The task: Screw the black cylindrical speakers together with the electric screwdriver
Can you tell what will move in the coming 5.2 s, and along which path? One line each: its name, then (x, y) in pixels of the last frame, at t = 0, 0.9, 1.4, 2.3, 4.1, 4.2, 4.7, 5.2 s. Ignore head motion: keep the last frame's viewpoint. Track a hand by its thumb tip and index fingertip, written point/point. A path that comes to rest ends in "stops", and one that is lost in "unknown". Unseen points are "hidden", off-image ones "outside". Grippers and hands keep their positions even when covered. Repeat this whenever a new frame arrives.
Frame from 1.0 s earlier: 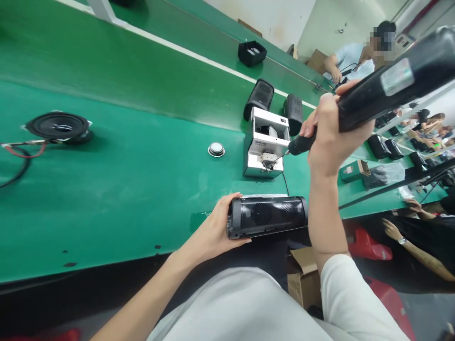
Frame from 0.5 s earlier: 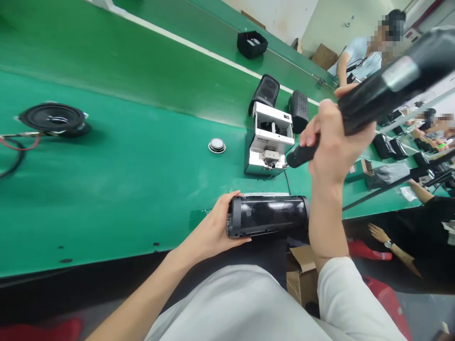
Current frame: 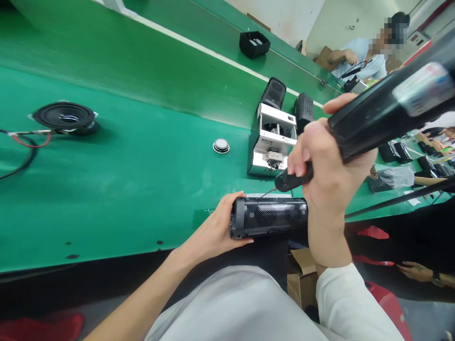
black electric screwdriver: (377, 116) (328, 142) (379, 99) (428, 150) hidden (411, 153) (365, 89) (373, 88)
right hand: (295, 121)/(323, 113) (273, 147)/(289, 147) (347, 67)/(344, 95) (380, 135)/(406, 130) unknown

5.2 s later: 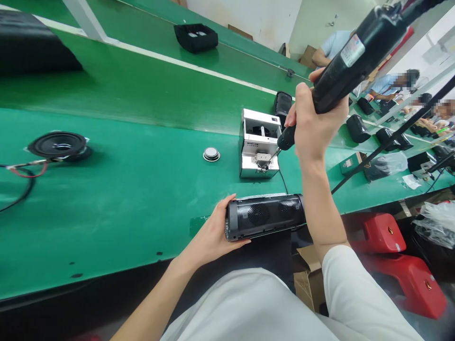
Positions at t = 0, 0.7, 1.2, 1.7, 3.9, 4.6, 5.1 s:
black electric screwdriver: (338, 79) (302, 64) (307, 78) (312, 89) (425, 132) (328, 80) (333, 212)
black cylindrical speaker: (265, 216) (260, 220) (250, 215) (262, 218) (259, 217) (265, 217) (267, 211)
left hand: (245, 236)/(235, 197) (241, 236)/(231, 199) (269, 212)/(265, 193) (243, 235)/(232, 197) (247, 225)/(242, 196) (245, 235)/(237, 198) (252, 236)/(238, 188)
right hand: (300, 69)/(307, 83) (251, 58)/(280, 71) unknown

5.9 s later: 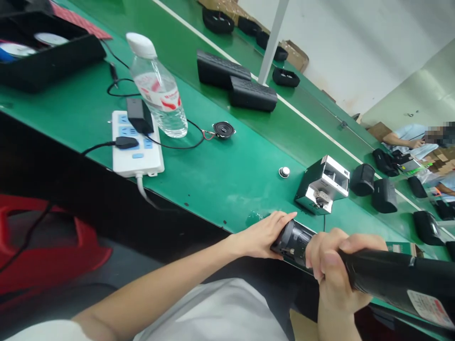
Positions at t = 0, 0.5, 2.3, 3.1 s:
black electric screwdriver: (387, 277) (431, 289) (451, 323) (439, 332)
left hand: (281, 260)/(298, 214) (277, 256)/(295, 214) (276, 254)/(291, 213) (273, 251)/(288, 216)
right hand: (326, 248)/(345, 258) (344, 256)/(371, 250) (357, 271)/(379, 275) (359, 284)/(383, 293)

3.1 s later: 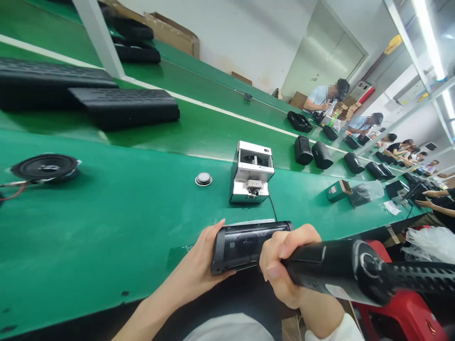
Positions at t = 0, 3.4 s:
black electric screwdriver: (328, 266) (363, 239)
right hand: (266, 269)/(281, 267) (304, 254)/(321, 235)

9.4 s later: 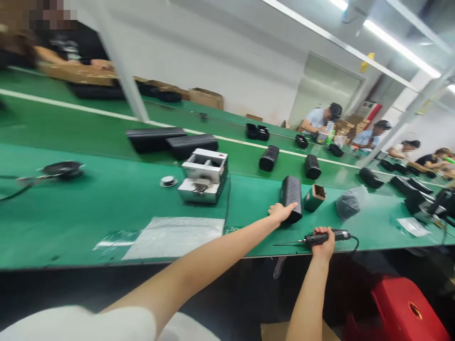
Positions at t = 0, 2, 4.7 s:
black electric screwdriver: (323, 238) (323, 243) (320, 326)
black cylindrical speaker: (192, 145) (254, 186) (257, 195)
black cylindrical speaker: (153, 140) (153, 140) (158, 215)
left hand: (293, 204)/(286, 204) (248, 184)/(246, 194) (118, 238)/(151, 196)
right hand: (332, 225)/(327, 222) (334, 227)/(329, 225) (322, 331)/(329, 301)

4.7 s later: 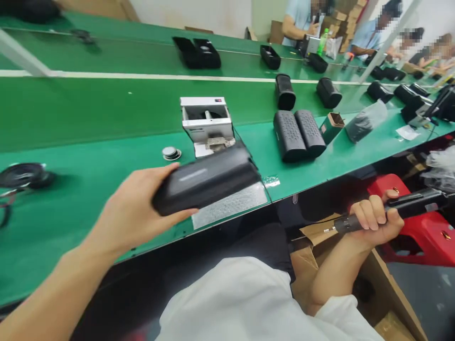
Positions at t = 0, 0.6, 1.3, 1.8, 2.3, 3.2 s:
black electric screwdriver: (387, 212) (290, 104) (164, 19) (157, 47) (76, 63) (33, 45)
black cylindrical speaker: (206, 180) (228, 195) (218, 192) (215, 192) stops
left hand: (191, 207)/(188, 163) (211, 217)/(185, 175) (215, 219)/(184, 175) (217, 221)/(189, 177) (218, 221)/(192, 178) (215, 218)/(201, 185)
right hand: (391, 214)/(392, 198) (287, 77)/(307, 16) outside/(143, 11) (130, 22)/(121, 2) (20, 22)/outside outside/(59, 117)

